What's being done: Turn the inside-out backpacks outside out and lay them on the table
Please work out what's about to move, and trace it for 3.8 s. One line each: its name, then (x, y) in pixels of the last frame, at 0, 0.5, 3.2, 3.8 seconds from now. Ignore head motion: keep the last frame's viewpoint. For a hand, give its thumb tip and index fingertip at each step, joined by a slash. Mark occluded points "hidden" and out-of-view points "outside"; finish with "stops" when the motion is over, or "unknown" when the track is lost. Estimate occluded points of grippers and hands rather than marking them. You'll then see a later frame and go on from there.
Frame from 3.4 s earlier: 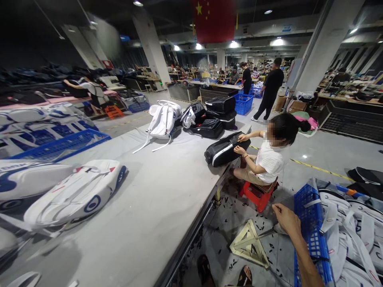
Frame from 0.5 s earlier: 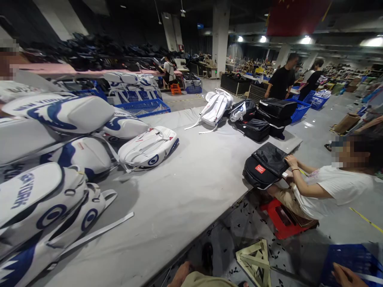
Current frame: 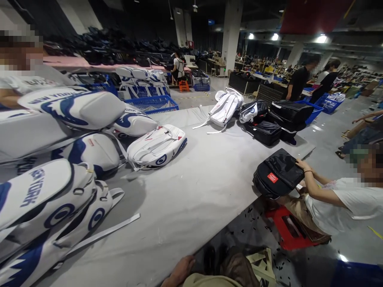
white shark-eye backpack with black lining: hidden hidden (215, 195) (250, 231)
left hand: (195, 261)/(193, 267) (209, 211)/(212, 211) unknown

